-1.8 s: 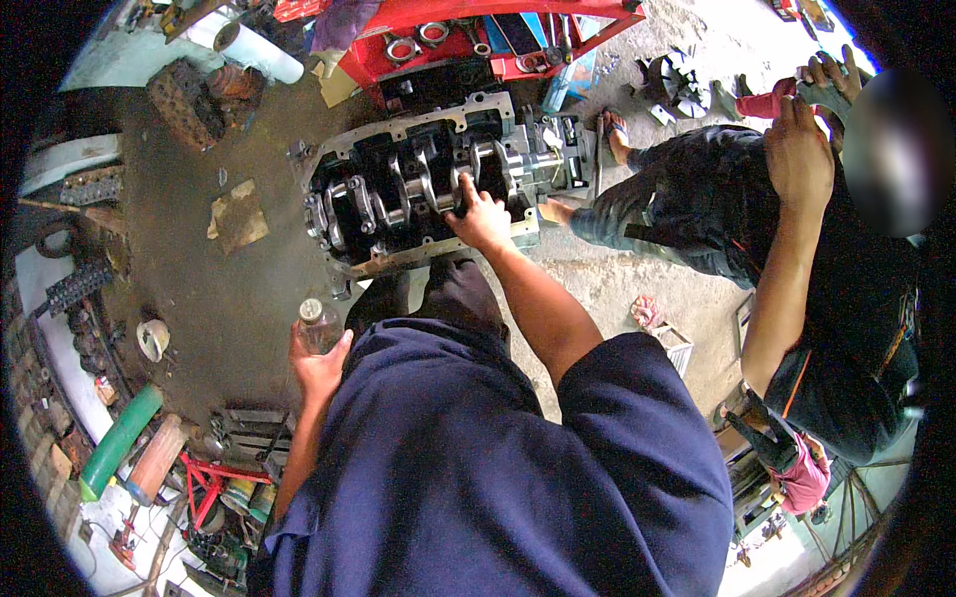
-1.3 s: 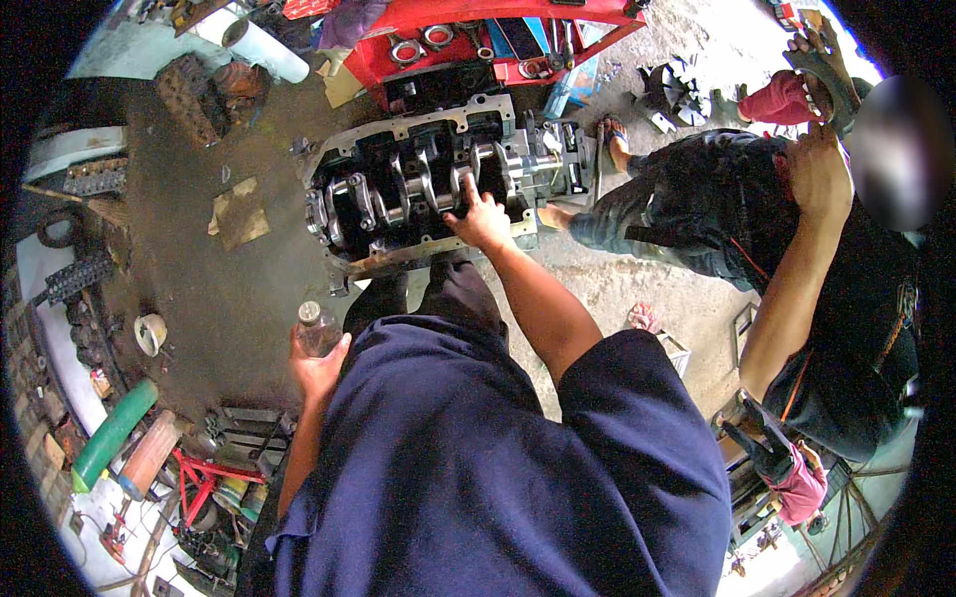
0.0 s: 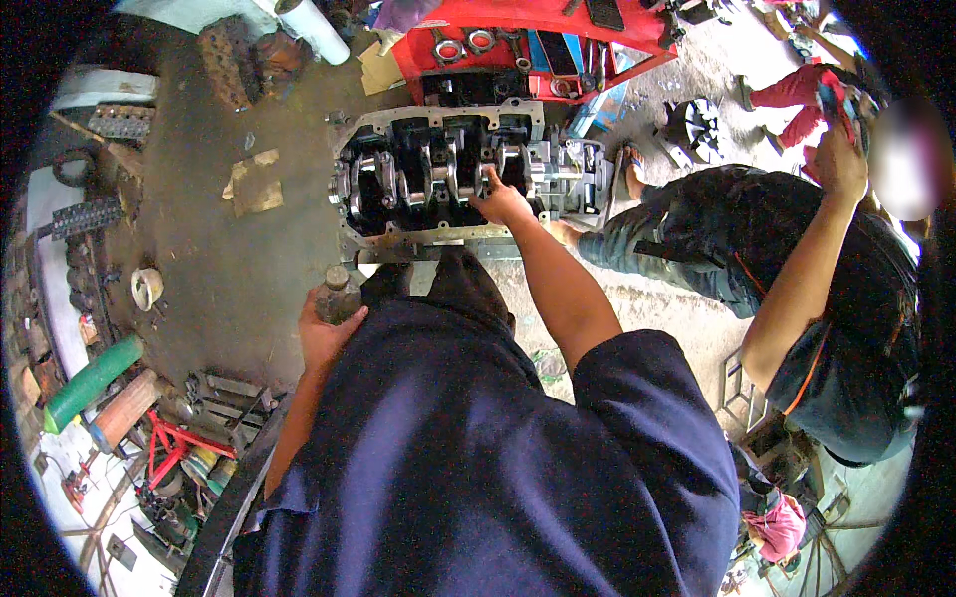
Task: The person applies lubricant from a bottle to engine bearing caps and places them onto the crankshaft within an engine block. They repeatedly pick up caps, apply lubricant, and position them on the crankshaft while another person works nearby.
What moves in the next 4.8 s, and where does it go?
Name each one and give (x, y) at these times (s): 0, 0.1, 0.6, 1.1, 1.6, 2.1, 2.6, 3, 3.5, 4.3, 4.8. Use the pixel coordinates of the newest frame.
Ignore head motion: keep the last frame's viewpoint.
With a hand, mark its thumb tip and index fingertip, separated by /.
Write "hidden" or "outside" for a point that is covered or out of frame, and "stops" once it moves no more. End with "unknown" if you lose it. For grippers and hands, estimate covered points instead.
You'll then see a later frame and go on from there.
clear plastic bottle of green lubricant: (339, 297) (345, 295) (369, 284) (353, 307) (334, 319) (356, 266) (305, 276) (262, 241) (282, 65) outside outside
left hand: (363, 309)/(332, 288) (366, 310)/(335, 285) (366, 309)/(350, 286) (364, 323)/(348, 296) (353, 327)/(334, 302) (375, 275)/(355, 252) (323, 278)/(302, 260) (285, 252)/(270, 230) (307, 80)/(301, 58) outside outside
right hand: (465, 202)/(491, 169) (462, 207)/(483, 175) (383, 255)/(382, 257) (434, 235)/(432, 208) (466, 212)/(491, 167) (499, 220)/(511, 200) (419, 222)/(417, 166) (376, 200)/(407, 156) (374, 173)/(403, 160) (374, 166)/(399, 174) (389, 175)/(397, 175)

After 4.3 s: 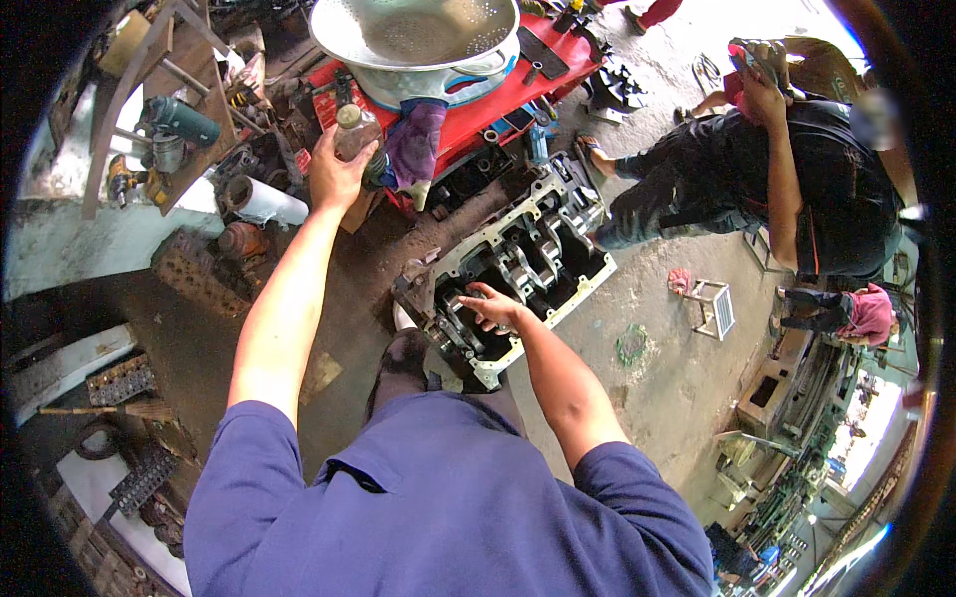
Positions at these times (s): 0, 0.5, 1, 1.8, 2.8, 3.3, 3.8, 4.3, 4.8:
clear plastic bottle of green lubricant: (358, 145) (360, 133) (361, 136) (363, 145) (363, 145) (368, 145) (622, 356) (605, 471) (585, 511)
steel bearing cap: (481, 306) (487, 307) (498, 305) (526, 387) (410, 413) (280, 342) (279, 301) (523, 394) (667, 458)
left hand: (376, 140)/(351, 124) (383, 148)/(362, 126) (384, 169)/(334, 140) (527, 387)/(541, 359) (368, 366)/(408, 362) (261, 308)/(300, 310) (275, 253)/(307, 267) (497, 312)/(526, 347) (652, 377)/(673, 412)
right hand: (457, 301)/(468, 291) (470, 299)/(469, 294) (486, 298)/(479, 288) (559, 335)/(534, 343) (502, 306)/(516, 267) (356, 137)/(367, 95) (609, 318)/(609, 305) (650, 475)/(656, 457) (605, 486)/(662, 455)

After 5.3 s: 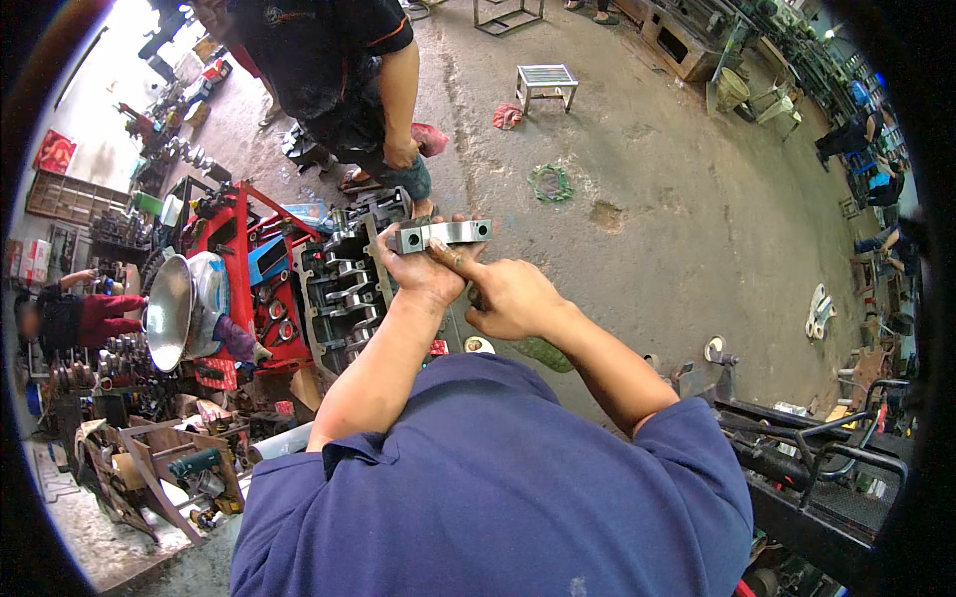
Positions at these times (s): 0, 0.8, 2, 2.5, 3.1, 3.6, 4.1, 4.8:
clear plastic bottle of green lubricant: (530, 343) (505, 343) (422, 383) (594, 375) (444, 371) (429, 375) (528, 349) (638, 398)
steel bearing cap: (445, 234) (414, 253) (360, 270) (355, 263) (409, 248) (380, 257) (317, 234) (301, 217)
left hand: (387, 228)/(439, 201) (357, 251)/(398, 226) (323, 259)/(346, 248) (316, 258)/(349, 236) (369, 232)/(406, 226) (346, 234)/(372, 229) (286, 219)/(310, 209) (275, 202)/(297, 202)
right hand: (471, 305)/(441, 234) (448, 314)/(407, 253) (383, 337)/(366, 283) (591, 341)/(578, 336) (396, 304)/(394, 249) (389, 321)/(372, 260) (572, 327)/(587, 315) (700, 420)/(711, 406)

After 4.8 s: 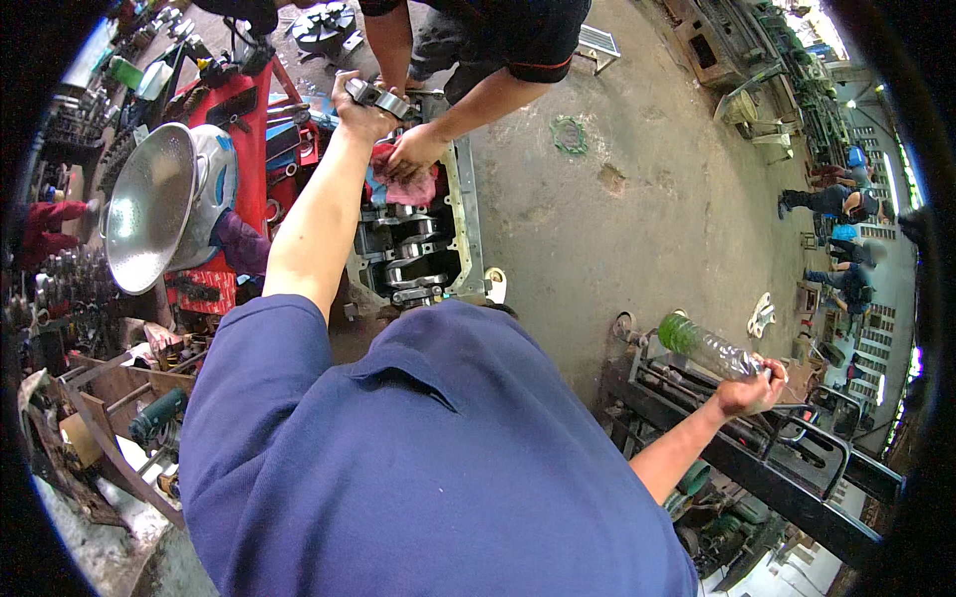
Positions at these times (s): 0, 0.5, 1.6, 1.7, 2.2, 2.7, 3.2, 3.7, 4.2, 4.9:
clear plastic bottle of green lubricant: (711, 349) (748, 386) (734, 223) (708, 185) (471, 253) (423, 339) (416, 346) (416, 359) (404, 402) (409, 361)
left hand: (351, 71)/(377, 81) (352, 73)/(381, 77) outside outside (492, 274)/(451, 264) (441, 354)/(412, 345) (436, 366)/(416, 365) (433, 378)/(408, 372) (412, 396)/(385, 395) (422, 353)/(398, 354)
right hand: (766, 369)/(772, 362) (770, 364)/(771, 346) (786, 223)/(782, 208) (752, 168)/(752, 157) (455, 216)/(446, 213) (419, 321)/(400, 312) (408, 328)/(398, 329) (412, 341)/(399, 340) (404, 396)/(382, 389) (445, 267)/(412, 246)

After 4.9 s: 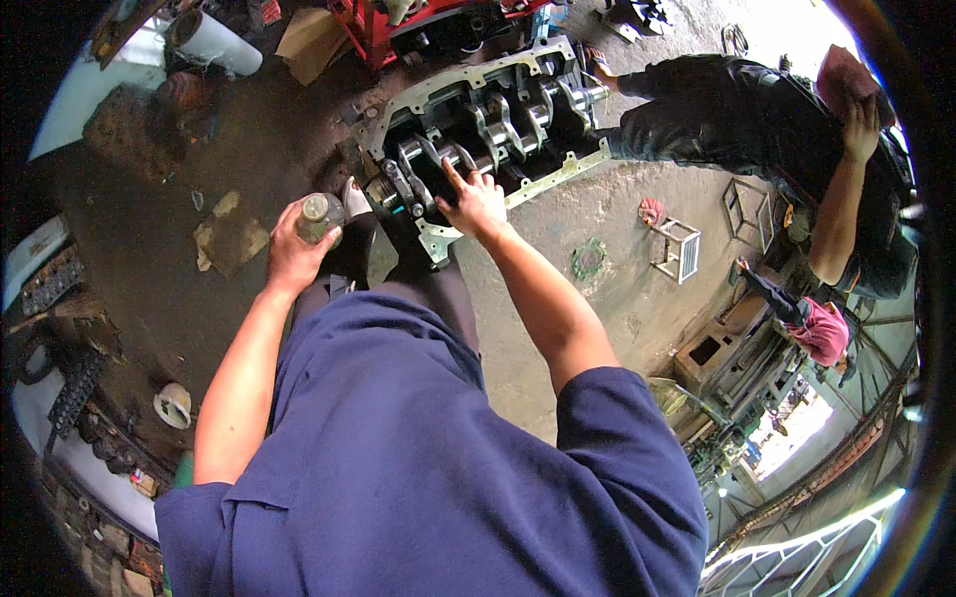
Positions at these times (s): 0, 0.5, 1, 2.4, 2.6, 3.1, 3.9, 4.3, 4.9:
clear plastic bottle of green lubricant: (318, 218) (356, 200) (356, 207) (354, 212) (365, 211) (288, 300) (293, 218) (290, 191) outside
left hand: (335, 229)/(319, 199) (374, 214)/(362, 180) (369, 224)/(359, 188) (360, 231)/(353, 194) (359, 237)/(355, 200) (320, 272)/(291, 256) (305, 228)/(289, 202) (303, 197)/(284, 177) outside
right hand: (439, 202)/(449, 156) (449, 206)/(449, 158) (450, 210)/(447, 161) (455, 204)/(449, 155) (433, 202)/(434, 168) (311, 222)/(304, 230) (423, 191)/(449, 154) (428, 202)/(444, 164) (546, 276)/(551, 273)

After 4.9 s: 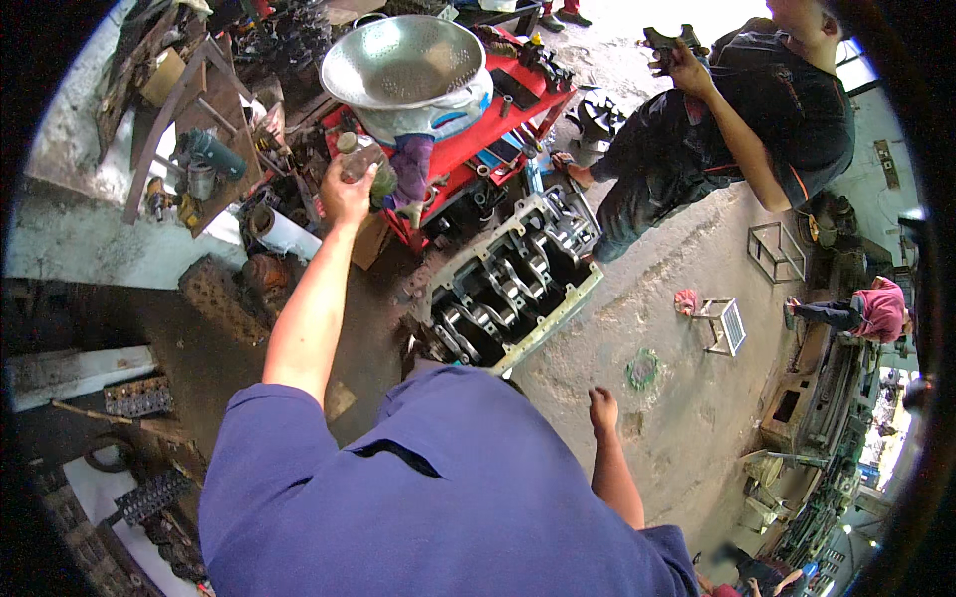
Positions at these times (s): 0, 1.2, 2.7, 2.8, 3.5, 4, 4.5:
clear plastic bottle of green lubricant: (363, 167) (381, 142) (381, 142) (381, 142) (381, 142) (369, 133) (414, 142)
steel bearing cap: (450, 343) (450, 343) (444, 338) (444, 346) (466, 381) (335, 350) hidden
left hand: (375, 168)/(355, 157) (418, 265)/(390, 240) (445, 336)/(427, 325) (434, 343)/(430, 334) (438, 354)/(470, 356) (293, 327)/(327, 320) (311, 277)/(343, 284)
right hand: (588, 391)/(594, 388) (560, 408)/(567, 402) (560, 404)/(563, 389) (542, 400)/(545, 379) (499, 403)/(538, 338) (361, 148)/(370, 100) (413, 138)/(430, 120)

